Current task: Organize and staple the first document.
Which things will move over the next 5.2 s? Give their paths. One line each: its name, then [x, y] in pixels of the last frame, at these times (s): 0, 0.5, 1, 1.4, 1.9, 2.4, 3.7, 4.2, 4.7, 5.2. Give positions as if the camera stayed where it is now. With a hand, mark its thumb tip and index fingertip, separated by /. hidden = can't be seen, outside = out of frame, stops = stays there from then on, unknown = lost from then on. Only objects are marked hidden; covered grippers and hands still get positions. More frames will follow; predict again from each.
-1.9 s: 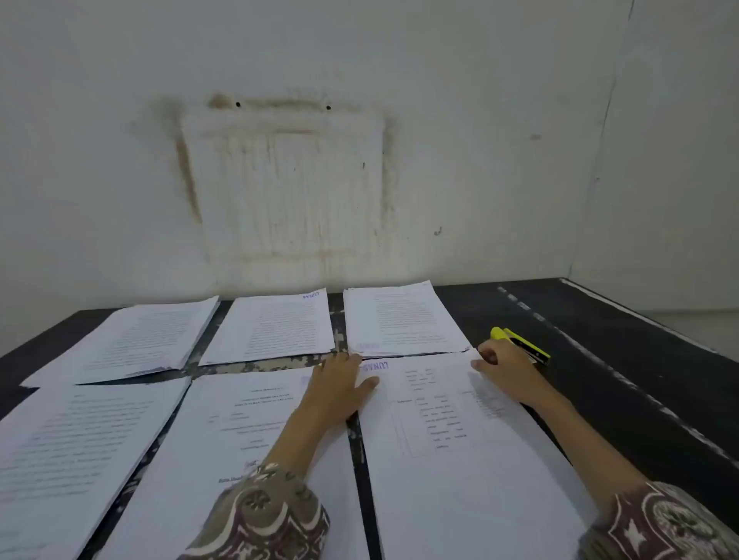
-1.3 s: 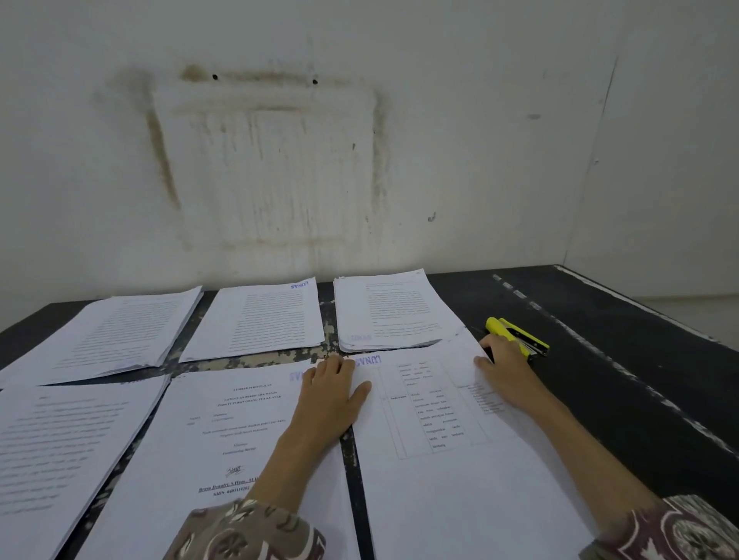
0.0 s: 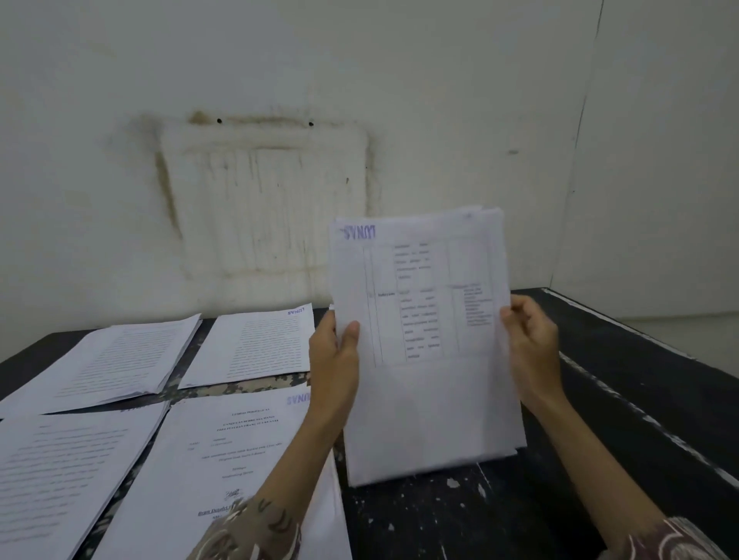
paper stack with printed table: [425, 344] [427, 315] [430, 338] [425, 390] [424, 415] [421, 421] [448, 437] [441, 430] [427, 428] [427, 430]
yellow stapler: [498, 354] [498, 354] [498, 354] [498, 354] [498, 354] [498, 354] [492, 341] [421, 319] [351, 312] [333, 308]
left hand: [352, 318]/[351, 306] [365, 317]/[363, 302] [374, 318]/[378, 317] [365, 341]/[355, 337] [381, 361]/[376, 356] [363, 360]/[362, 357] [367, 376]/[373, 369] [366, 370]/[374, 363] [366, 358]/[384, 358] [372, 359]/[387, 354]
right hand: [504, 306]/[491, 304] [500, 321]/[487, 317] [498, 314]/[483, 316] [475, 355]/[472, 356] [373, 309]/[359, 297] [368, 335]/[353, 333] [485, 346]/[505, 332] [420, 316]/[419, 316] [354, 305]/[359, 309] [339, 298]/[350, 318]

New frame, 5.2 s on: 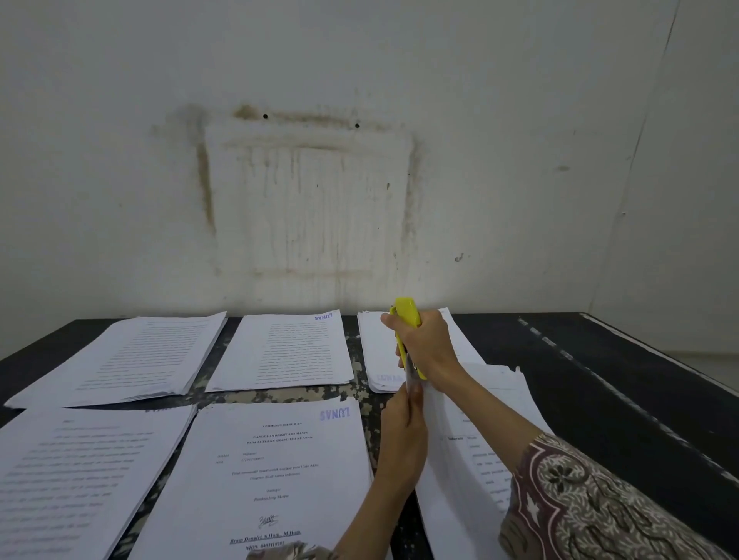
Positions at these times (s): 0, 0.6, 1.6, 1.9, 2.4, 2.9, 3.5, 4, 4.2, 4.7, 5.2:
paper stack with printed table: [479, 468] [477, 470] [486, 472] [492, 482] [498, 492] [505, 506] [505, 491] [470, 381] [476, 355] [547, 315] [550, 332]
yellow stapler: [406, 329] [406, 329] [516, 365] [535, 392] [567, 415] stops
left hand: [418, 382]/[435, 377] [421, 384]/[432, 375] [394, 375]/[402, 383] [398, 380]/[405, 387] [413, 390]/[424, 385] [451, 406]/[438, 367] [436, 397]/[443, 410] [389, 308]/[395, 296] [394, 295]/[393, 282] [485, 367]/[485, 365] [508, 364]/[506, 359]
right hand: [385, 312]/[397, 335] [388, 315]/[400, 340] [498, 364]/[507, 367] [518, 391]/[541, 379] [499, 367]/[509, 387] [459, 386]/[456, 399] [485, 358]/[477, 366] [534, 411]/[510, 402] [549, 397]/[527, 388] [616, 362]/[600, 357] [619, 369]/[613, 369]

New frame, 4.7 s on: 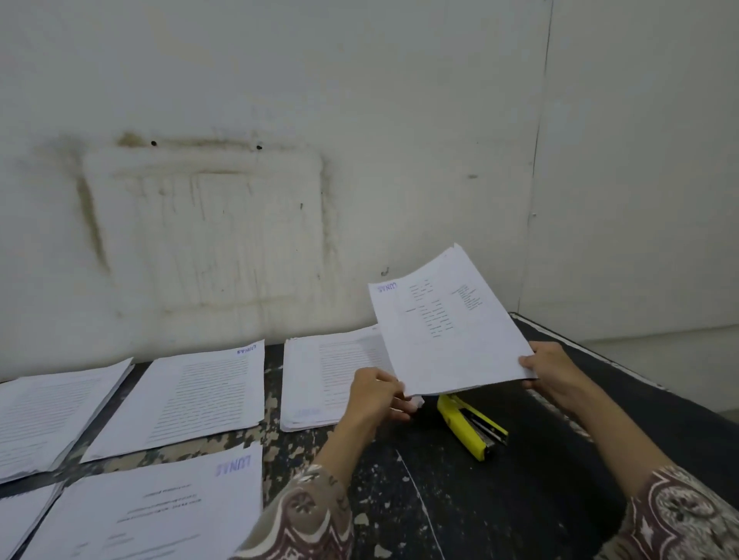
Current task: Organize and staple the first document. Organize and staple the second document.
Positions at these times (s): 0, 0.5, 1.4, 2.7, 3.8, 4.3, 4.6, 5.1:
paper stack with printed table: [447, 327] [463, 342] [469, 352] stops
paper stack with printed paragraphs: [333, 375] [333, 375] [333, 375] [324, 368] [322, 339] [340, 385] [338, 397] [333, 392]
left hand: [398, 386]/[398, 384] [429, 378]/[426, 373] [338, 359]/[339, 365] [310, 407]/[310, 406] [273, 358]/[279, 351] [278, 404]/[284, 388] [281, 398]/[273, 390] [267, 415]/[279, 400]
right hand: [525, 363]/[510, 360] [536, 368]/[529, 368] [439, 342]/[445, 347] [397, 383]/[400, 371] [406, 395]/[409, 364] [425, 377]/[421, 363] [439, 380]/[433, 381] [436, 400]/[421, 401]

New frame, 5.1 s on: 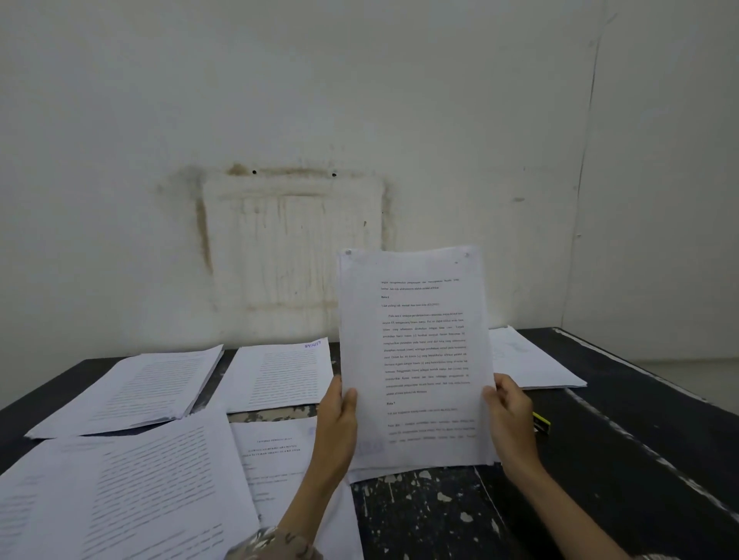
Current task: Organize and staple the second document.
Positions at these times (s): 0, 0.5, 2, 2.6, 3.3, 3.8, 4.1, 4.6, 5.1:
paper stack with printed paragraphs: [416, 360] [424, 354] [445, 438] [435, 452] [432, 458] [431, 466] [431, 471] [435, 475] [437, 468]
left hand: [352, 385]/[360, 375] [351, 304]/[350, 321] [381, 387]/[371, 383] [392, 404]/[389, 398] [383, 396]/[375, 392] [372, 387]/[367, 386] [365, 384]/[359, 379] [357, 387]/[361, 376] [390, 396]/[387, 398]
right hand: [487, 386]/[474, 385] [490, 374]/[483, 373] [481, 387]/[477, 384] [383, 353]/[371, 350] [377, 362]/[363, 365] [368, 374]/[357, 375] [365, 376]/[356, 380] [370, 382]/[369, 385] [392, 369]/[387, 376]

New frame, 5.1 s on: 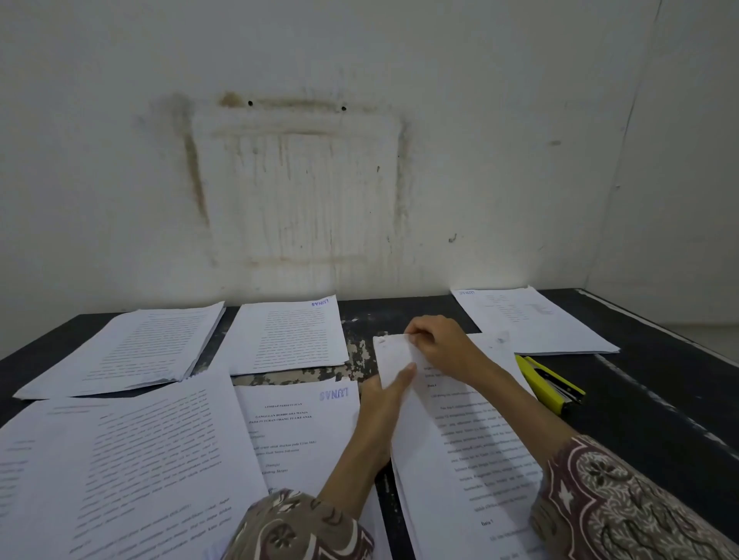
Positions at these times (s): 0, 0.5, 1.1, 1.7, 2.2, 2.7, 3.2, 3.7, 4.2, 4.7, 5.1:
paper stack with printed paragraphs: [464, 441] [471, 447] [477, 448] [469, 439] [461, 431] [462, 436] [462, 438] [461, 439] [470, 443] [479, 456] [485, 472]
yellow stapler: [548, 384] [548, 384] [543, 357] [441, 312] [395, 306] [382, 311] [387, 310] [401, 315] [501, 336] [527, 364] [548, 380]
left hand: [413, 363]/[408, 365] [401, 373]/[401, 375] [403, 373]/[403, 375] [398, 361]/[392, 358] [401, 357]/[409, 363] [400, 361]/[418, 369] [404, 363]/[423, 372] [404, 361]/[423, 371] [390, 357]/[393, 351] [400, 366]/[407, 360] [440, 384]/[438, 375]
right hand: [412, 332]/[405, 339] [484, 336]/[484, 325] [518, 350]/[539, 367] [430, 300]/[425, 308] [391, 291]/[393, 306] [367, 296]/[381, 320] [374, 298]/[387, 325] [393, 289]/[399, 321] [490, 333]/[505, 337] [514, 356]/[543, 355] [460, 334]/[452, 368]

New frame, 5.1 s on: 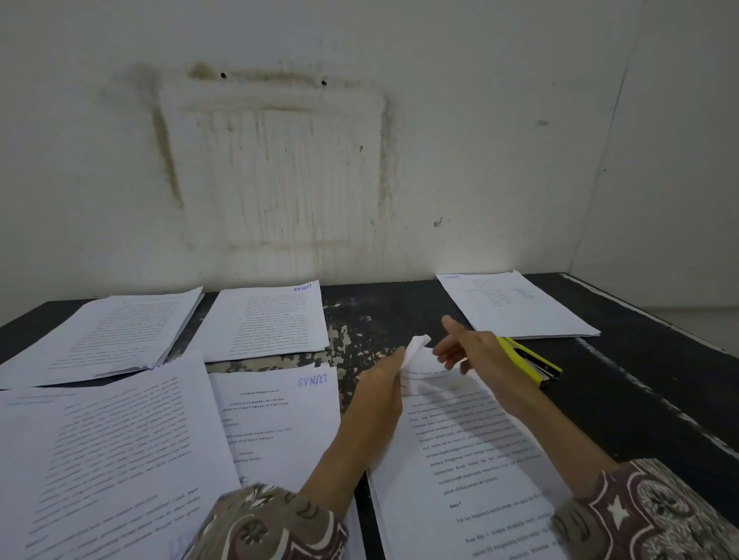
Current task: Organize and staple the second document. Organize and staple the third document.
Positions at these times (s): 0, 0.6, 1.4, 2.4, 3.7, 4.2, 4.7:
paper stack with printed paragraphs: [462, 456] [465, 459] [437, 401] [481, 285] [509, 301] [521, 301] [521, 301]
left hand: [419, 369]/[418, 360] [437, 390]/[416, 340] [360, 340]/[364, 329] [435, 336]/[435, 334] [474, 314]/[471, 318] [410, 297]/[404, 307] [252, 439]/[229, 419]
right hand: [440, 319]/[432, 353] [436, 354]/[430, 369] [471, 336]/[467, 336] [558, 315]/[544, 313] [570, 313]/[575, 311] [459, 297]/[456, 299] [333, 391]/[354, 407]

